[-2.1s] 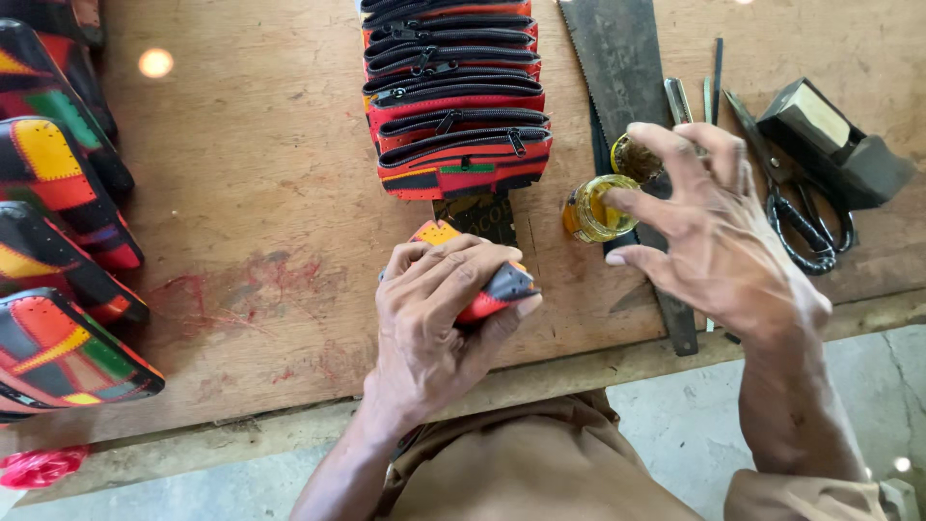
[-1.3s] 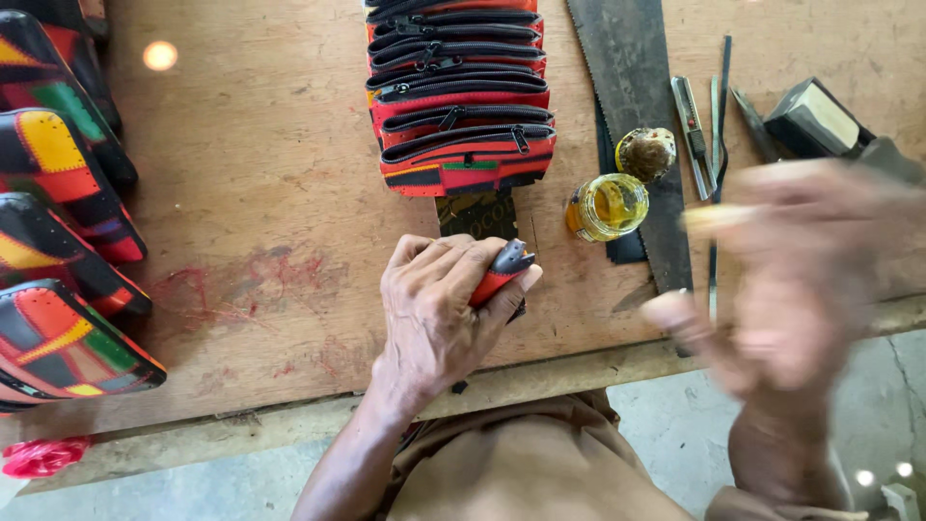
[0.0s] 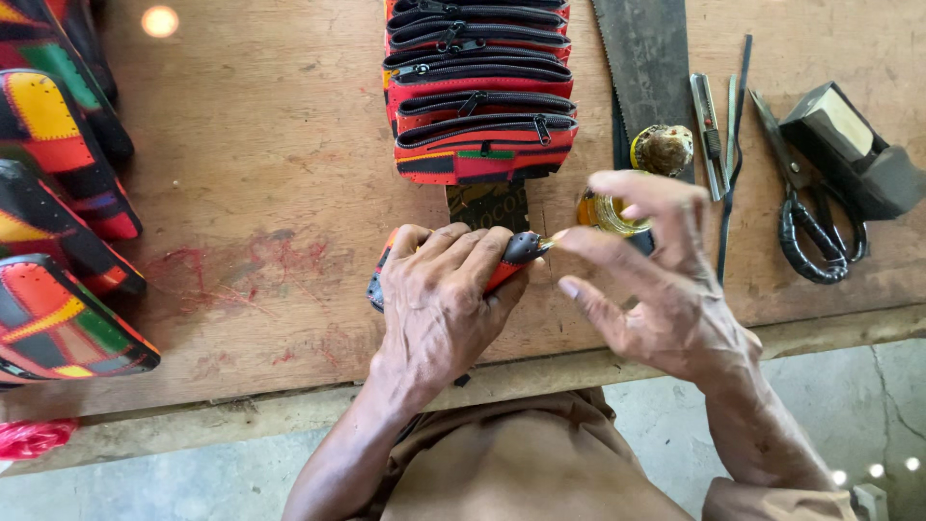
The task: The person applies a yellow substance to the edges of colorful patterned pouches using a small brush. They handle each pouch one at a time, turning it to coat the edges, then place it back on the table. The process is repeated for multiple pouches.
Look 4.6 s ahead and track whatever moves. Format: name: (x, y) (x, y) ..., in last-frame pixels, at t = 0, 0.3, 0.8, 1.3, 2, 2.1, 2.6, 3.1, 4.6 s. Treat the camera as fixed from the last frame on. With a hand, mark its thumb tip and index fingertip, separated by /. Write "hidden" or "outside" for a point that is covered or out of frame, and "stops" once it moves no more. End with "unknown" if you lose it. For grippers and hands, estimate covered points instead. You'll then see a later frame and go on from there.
red and black patchwork pouch: (456, 268) (460, 270) (461, 270) (475, 288) (476, 303) (475, 302) (473, 303) (473, 303) (504, 217)
left hand: (521, 270)/(510, 236) (531, 280)/(512, 246) (530, 283)/(512, 243) (532, 309)/(516, 264) (533, 334)/(523, 282) (533, 332)/(520, 281) (529, 335)/(518, 281) (528, 335)/(520, 282) (468, 224)/(477, 195)
right hand: (564, 290)/(564, 245) (565, 284)/(564, 237) (571, 284)/(549, 259) (568, 286)/(563, 234) (530, 325)/(516, 278) (540, 313)/(553, 222) (536, 321)/(528, 284) (546, 300)/(527, 287) (680, 226)/(771, 155)

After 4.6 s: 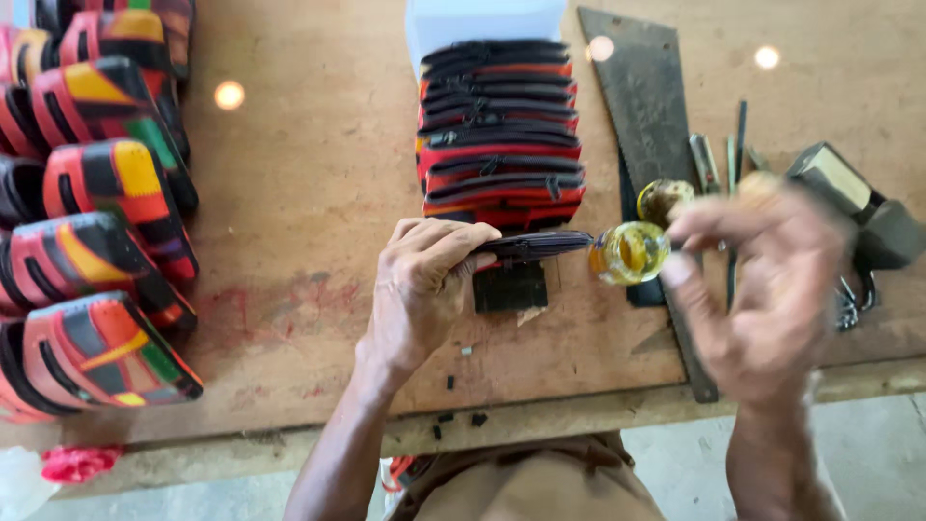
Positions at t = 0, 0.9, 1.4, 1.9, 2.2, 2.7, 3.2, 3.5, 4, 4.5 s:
red and black patchwork pouch: (518, 246) (478, 251) hidden hidden hidden hidden hidden hidden hidden hidden
small bunch of patchwork zip pouches: (503, 185) (472, 230) (280, 164) (279, 153) stops
large bunch of patchwork zip pouches: (498, 101) (498, 101) (498, 101) (497, 75) (502, 102) (424, 216) (334, 258) (301, 269) stops
patchwork pouch with yellow zip band: hidden (445, 168) (445, 168) (495, 151) hidden hidden hidden (338, 302) (319, 320) (327, 304)
left hand: (485, 253)/(493, 227) (491, 256)/(492, 194) (326, 207)/(278, 92) (519, 161)/outside (461, 133)/(492, 49) (404, 247)/(410, 166) (367, 313)/(315, 209) (369, 315)/(368, 276) (359, 336)/(352, 283) (356, 311)/(376, 248)
right hand: (678, 254)/(756, 190) (541, 353)/(552, 303) (551, 338)/(558, 300) (546, 333)/(547, 297) (550, 329)/(551, 291) (561, 332)/(574, 300) (579, 319)/(584, 285) (563, 322)/(568, 288) (540, 314)/(545, 280) (541, 306)/(546, 277)

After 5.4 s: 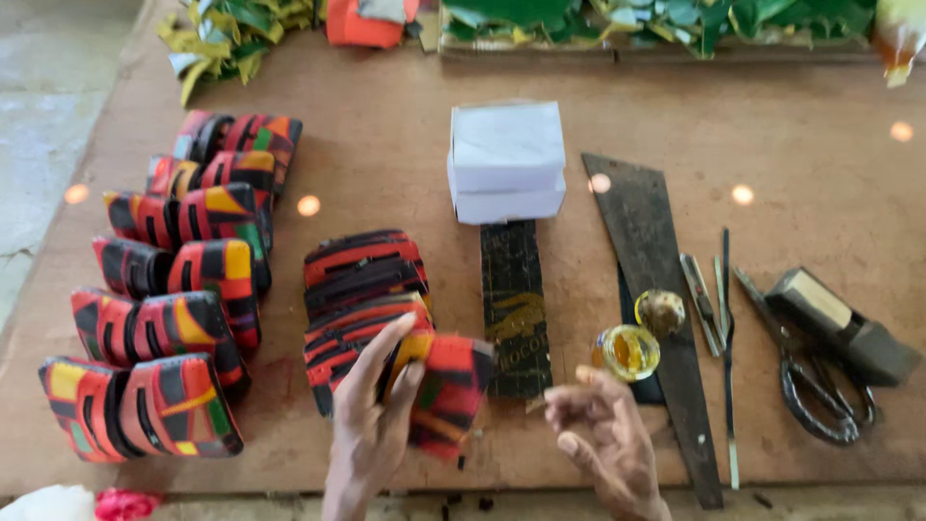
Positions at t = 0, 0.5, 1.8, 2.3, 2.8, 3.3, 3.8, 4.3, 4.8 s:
patchwork pouch with yellow zip band: (431, 388) (508, 393) (498, 363) (500, 374) (527, 383) (524, 381) (522, 375) (522, 366) (518, 360)
left hand: (417, 364)/(404, 321) (493, 372)/(496, 333) (516, 364)/(514, 329) (515, 375)/(509, 327) (532, 388)/(534, 331) (543, 397)/(539, 334) (537, 385)/(535, 327) (528, 375)/(529, 315) (519, 370)/(524, 311)
right hand: (559, 436)/(581, 367) (555, 390)/(594, 315) (633, 411)/(625, 348) (649, 410)/(638, 361) (600, 459)/(608, 360) (575, 437)/(580, 345) (570, 435)/(558, 389) (567, 429)/(529, 399) (537, 417)/(566, 442)

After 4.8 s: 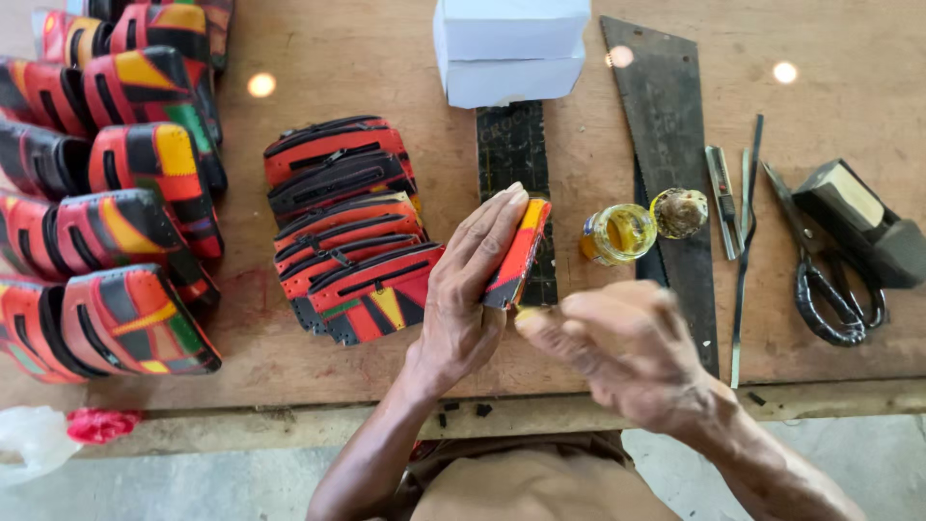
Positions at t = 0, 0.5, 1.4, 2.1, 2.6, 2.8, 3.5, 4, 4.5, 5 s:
patchwork pouch with yellow zip band: (509, 253) (505, 263) (484, 258) (472, 251) (463, 246) (464, 246) (463, 245) (485, 291) (470, 324) (474, 333)
left hand: (511, 265)/(522, 193) (518, 277)/(519, 202) (505, 276)/(540, 218) (490, 265)/(523, 199) (484, 260)/(520, 197) (487, 257)/(519, 195) (465, 266)/(508, 200) (494, 289)/(493, 249) (520, 327)/(524, 301) (530, 345)/(531, 321)
right hand: (534, 321)/(564, 345) (576, 288)/(555, 253) (608, 273)/(593, 246) (570, 301)/(574, 250) (576, 305)/(538, 300) (603, 285)/(560, 262) (596, 303)/(593, 258) (624, 299)/(622, 242) (704, 270)/(746, 209) (587, 369)/(565, 281)

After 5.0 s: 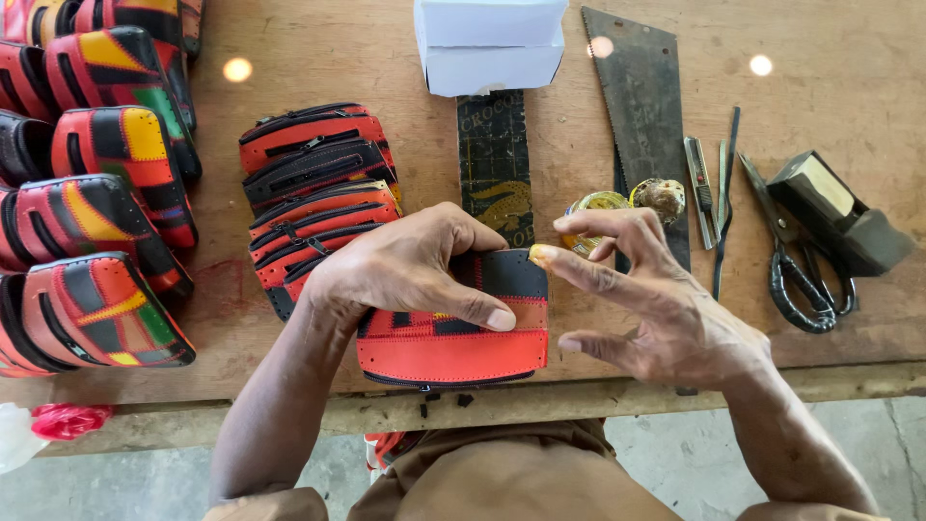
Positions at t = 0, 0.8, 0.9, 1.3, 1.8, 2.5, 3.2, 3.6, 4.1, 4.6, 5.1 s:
patchwork pouch with yellow zip band: (453, 318) (446, 304) (444, 301) (437, 293) (451, 273) (446, 336) (479, 300) (491, 308) (497, 306) (470, 298) (477, 298)
left hand: (509, 329)/(511, 307) (499, 308)/(507, 284) (497, 307)/(508, 280) (492, 293)/(499, 267) (487, 263)/(492, 245) (465, 293)/(498, 295) (480, 292)/(487, 257) (490, 299)/(499, 258) (498, 299)/(503, 258) (466, 302)/(464, 223) (461, 291)/(472, 247)
right hand: (566, 356)/(545, 265) (559, 303)/(544, 275) (562, 308)/(543, 292) (559, 320)/(534, 315) (575, 332)/(638, 233) (635, 269)/(641, 207) (671, 253)/(712, 204) (555, 346)/(560, 251) (561, 324)/(567, 269) (629, 300)/(621, 229) (639, 271)/(623, 203)

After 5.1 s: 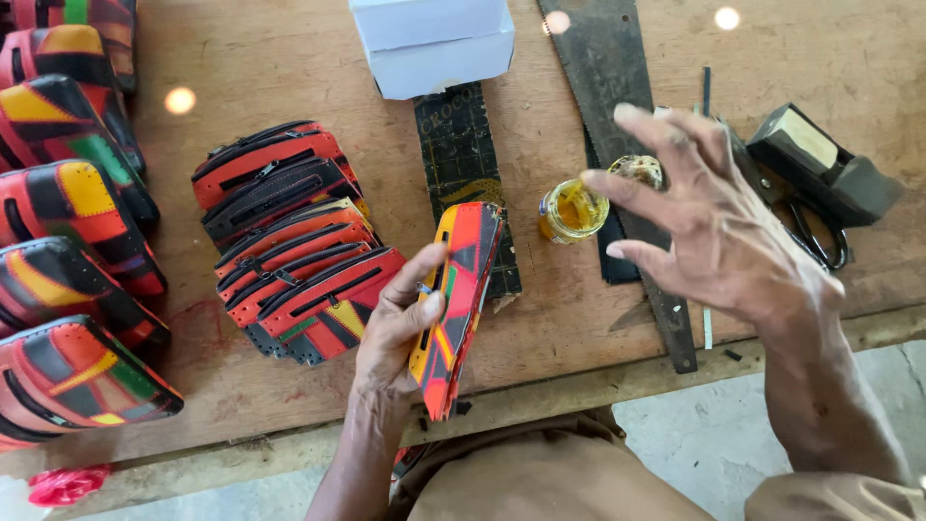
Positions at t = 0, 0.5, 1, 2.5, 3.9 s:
patchwork pouch with yellow zip band: (456, 304) (465, 292) (475, 284) (435, 216) (441, 223)
left hand: (437, 301)/(445, 251) (450, 310)/(460, 243) (461, 299)/(470, 254) (429, 267)/(429, 184) (426, 274)/(428, 190)
right hand: (618, 256)/(592, 188) (673, 293)/(693, 244) (541, 354)/(524, 193) (482, 338)/(458, 249) (481, 315)/(435, 278)

